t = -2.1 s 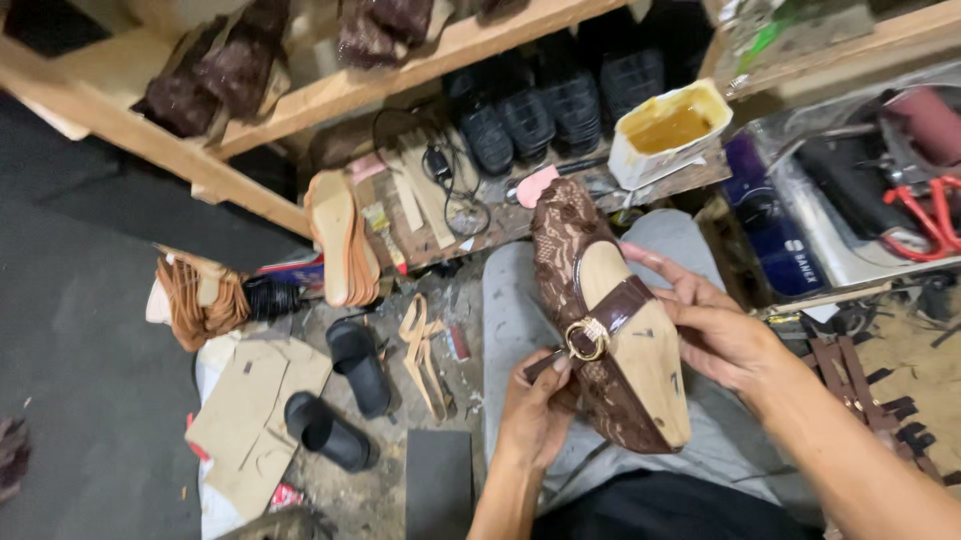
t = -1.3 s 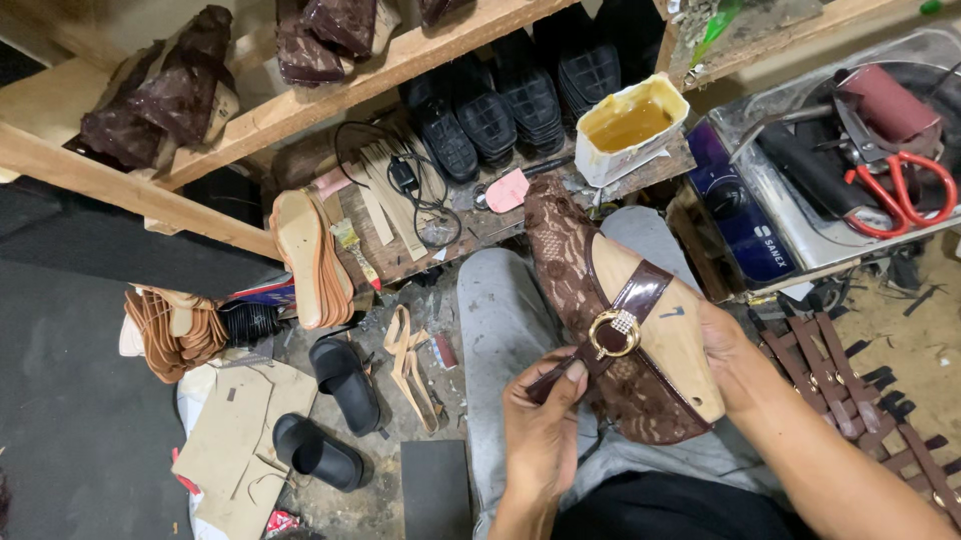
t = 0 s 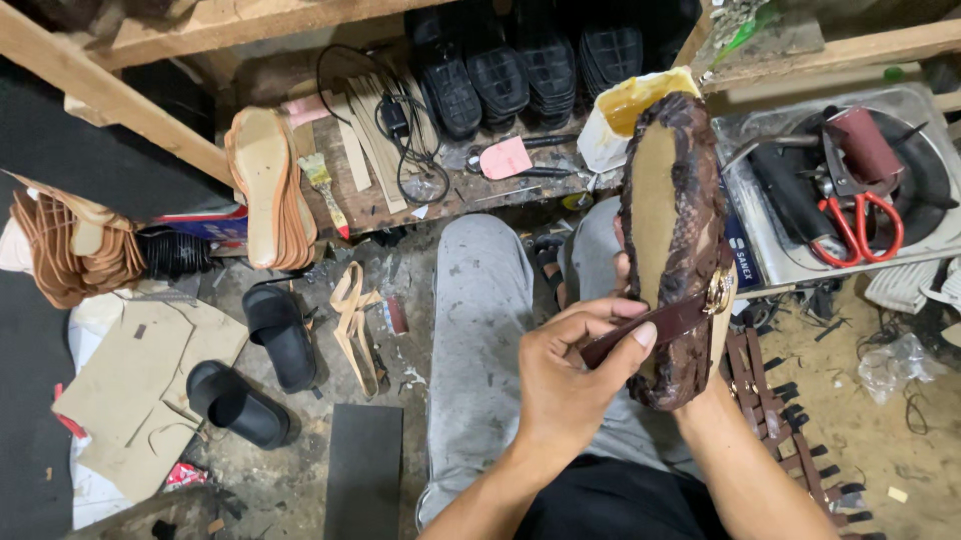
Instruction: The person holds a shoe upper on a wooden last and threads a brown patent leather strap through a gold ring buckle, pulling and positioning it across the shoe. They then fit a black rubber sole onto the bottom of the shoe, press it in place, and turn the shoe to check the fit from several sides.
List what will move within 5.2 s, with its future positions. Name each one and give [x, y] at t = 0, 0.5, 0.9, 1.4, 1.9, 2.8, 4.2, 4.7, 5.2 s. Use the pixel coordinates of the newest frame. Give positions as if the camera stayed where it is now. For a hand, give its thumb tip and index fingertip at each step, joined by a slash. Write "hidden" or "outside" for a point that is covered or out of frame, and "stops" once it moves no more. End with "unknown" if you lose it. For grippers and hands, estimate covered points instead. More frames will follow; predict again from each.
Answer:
brown lace shoe upper on wooden last: [676, 249] [676, 251] [683, 248] [700, 243] [718, 240] [728, 264] [668, 283] [649, 276] [666, 279]
brown patent strap with gold ring buckle: [688, 312] [684, 315] [687, 314] [703, 304] [720, 303] [732, 322] [672, 292] [641, 297] [671, 287]
left hand: [643, 333]/[635, 345] [646, 324]/[634, 337] [659, 321]/[645, 322] [672, 312]/[658, 316] [686, 315]/[660, 323] [668, 341]/[665, 339] [608, 323]/[609, 318] [585, 321]/[588, 313] [600, 328]/[601, 323]
right hand: [712, 257]/[653, 222] [701, 260]/[656, 223] [708, 257]/[656, 221] [718, 244]/[626, 226] [707, 253]/[638, 226] [734, 277]/[692, 228] [726, 262]/[695, 205] [705, 269]/[711, 204] [695, 259]/[672, 212]

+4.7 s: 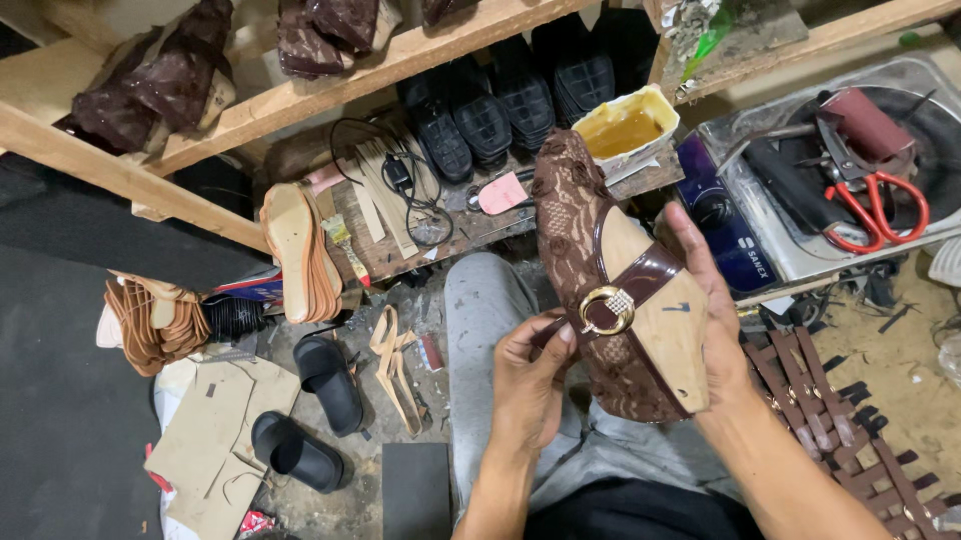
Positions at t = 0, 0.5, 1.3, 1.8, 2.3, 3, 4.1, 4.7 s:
brown lace shoe upper on wooden last: [619, 282] [630, 283] [634, 276] [629, 280] [607, 293] [596, 293] [584, 258] [529, 265]
brown patent strap with gold ring buckle: [616, 303] [638, 290] [666, 315] [666, 310] [615, 321] [596, 322] [587, 299] [535, 308]
left hand: [569, 333]/[571, 325] [581, 338]/[581, 333] [611, 348]/[597, 362] [605, 350]/[593, 357] [569, 342]/[569, 337] [561, 339]/[562, 334] [634, 387]/[540, 313] [605, 370]/[501, 320]
right hand: [665, 269]/[669, 206] [649, 261]/[629, 220] [641, 269]/[624, 258] [613, 283]/[608, 249] [649, 281]/[646, 213] [631, 315]/[680, 216] [604, 344]/[702, 209] [584, 291]/[629, 207]

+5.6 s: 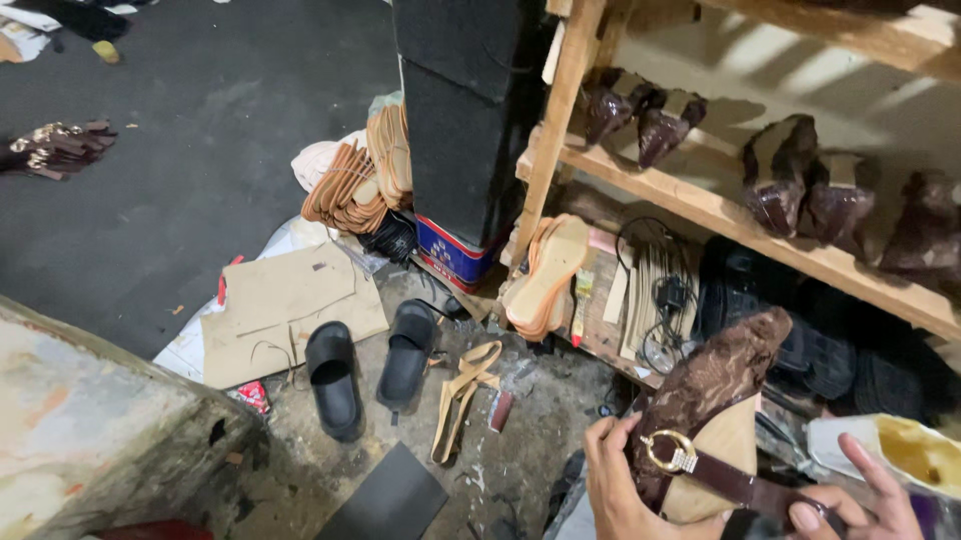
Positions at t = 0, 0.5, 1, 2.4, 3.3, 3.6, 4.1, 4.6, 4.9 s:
brown lace shoe upper on wooden last: [706, 420] [672, 402] [662, 407] [603, 466] [755, 472] [858, 487] [895, 500] [892, 480] [905, 485]
brown patent strap with gold ring buckle: [706, 471] [686, 449] [678, 453] [642, 510] [760, 517] outside outside outside outside
left hand: [719, 497]/[629, 417] [615, 426]/[608, 399] [604, 426]/[601, 395] [611, 527]/[543, 470] outside/[684, 460] outside/[789, 489] outside/[832, 514] outside/[828, 496] outside/[842, 510]
right hand: [799, 500]/[850, 451] [852, 430]/[846, 392] [847, 425]/[820, 394] [797, 506]/[798, 458] outside outside outside outside outside

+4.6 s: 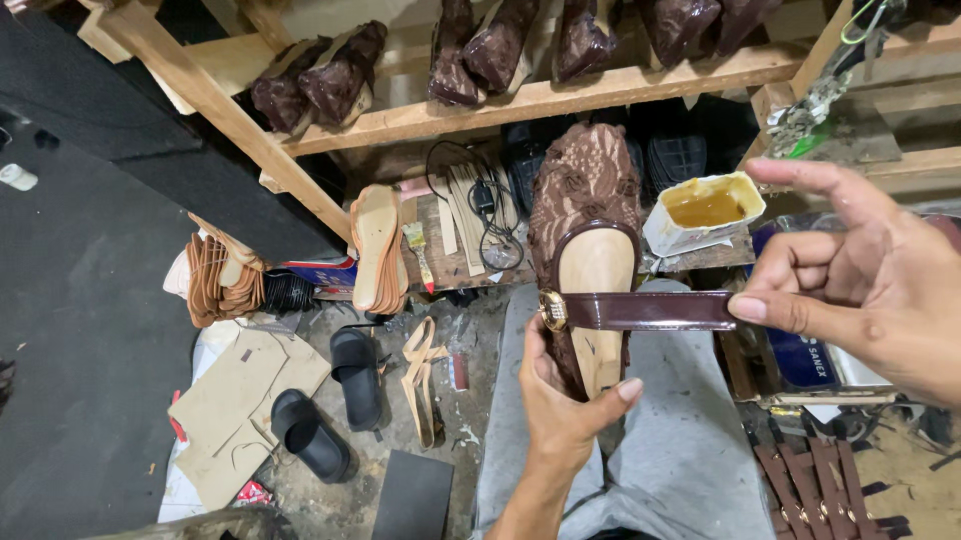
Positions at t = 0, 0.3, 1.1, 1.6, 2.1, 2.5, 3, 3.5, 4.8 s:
brown lace shoe upper on wooden last: [586, 262] [594, 261] [603, 290] [593, 292] [591, 289] [594, 290] [596, 293] [607, 262] [678, 304]
brown patent strap with gold ring buckle: [608, 310] [611, 313] [591, 312] [577, 314] [568, 310] [569, 309] [574, 309] [599, 315] [654, 343]
left hand: [638, 382]/[568, 303] [637, 388]/[580, 307] [555, 389]/[576, 364] [522, 393]/[562, 374] [518, 378]/[606, 337] [518, 366]/[618, 331] [529, 375]/[604, 343] [645, 391]/[586, 314] [639, 388]/[611, 310]
right hand: [752, 307]/[757, 182] [737, 322]/[755, 201] [663, 331]/[703, 218] [678, 335]/[715, 236] [670, 336]/[700, 246] [672, 336]/[697, 245] [674, 332]/[697, 247] [682, 318]/[704, 248] [669, 359]/[746, 256]

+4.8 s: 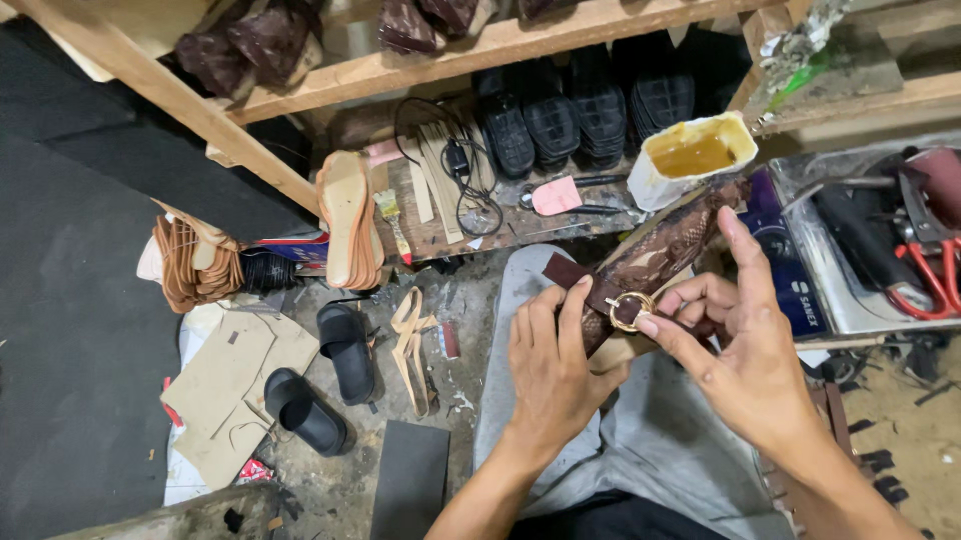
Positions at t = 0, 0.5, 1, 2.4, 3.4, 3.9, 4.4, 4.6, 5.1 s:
brown lace shoe upper on wooden last: [656, 267] [657, 307] [663, 304] [693, 313] [689, 321] [678, 319] [697, 330] [696, 327] [684, 326]
brown patent strap with gold ring buckle: [631, 310] [652, 326] [652, 335] [688, 351] [681, 347] [679, 341] [711, 362] [703, 363] [693, 357]
left hand: [618, 357]/[584, 278] [625, 380]/[611, 295] [629, 380]/[608, 309] [657, 367]/[656, 310] [653, 356]/[648, 311] [656, 339]/[644, 300] [677, 390]/[656, 318] [685, 398]/[668, 322] [669, 394]/[659, 336]
right hand: [647, 326]/[727, 211] [664, 338]/[732, 255] [663, 345]/[709, 315] [703, 358]/[739, 326] [684, 347]/[733, 327] [691, 348]/[734, 300] [766, 377]/[800, 306] [796, 383]/[825, 308] [820, 361]/[863, 294]

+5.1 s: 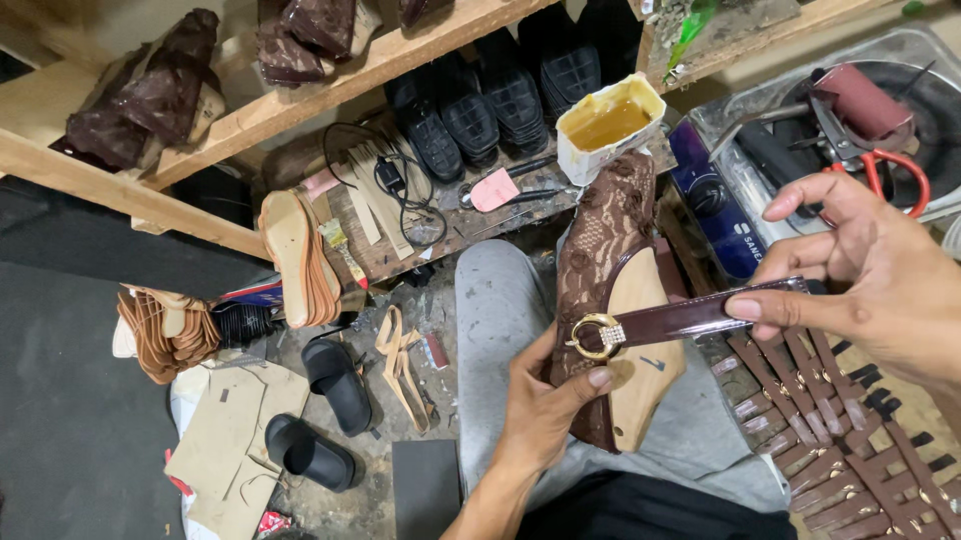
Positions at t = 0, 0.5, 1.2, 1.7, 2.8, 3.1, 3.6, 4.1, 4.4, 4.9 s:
brown lace shoe upper on wooden last: [616, 300] [605, 304] [584, 294] [586, 292] [572, 273] [565, 275] stops
brown patent strap with gold ring buckle: [637, 327] [620, 331] [590, 332] [585, 336] [575, 271] [566, 272] [556, 272] stops
left hand: [611, 371]/[598, 314] [592, 377]/[594, 334] [549, 382]/[612, 343] [549, 387]/[612, 341] [655, 295]/[553, 283] [645, 291]/[547, 282] [637, 292]/[550, 283] stops
right hand: [750, 306]/[776, 232] [732, 305]/[734, 247] [655, 324]/[654, 256] [651, 322]/[665, 256] [564, 277]/[540, 215] [555, 278]/[533, 217] [551, 276]/[531, 218] [552, 279]/[530, 221] stops

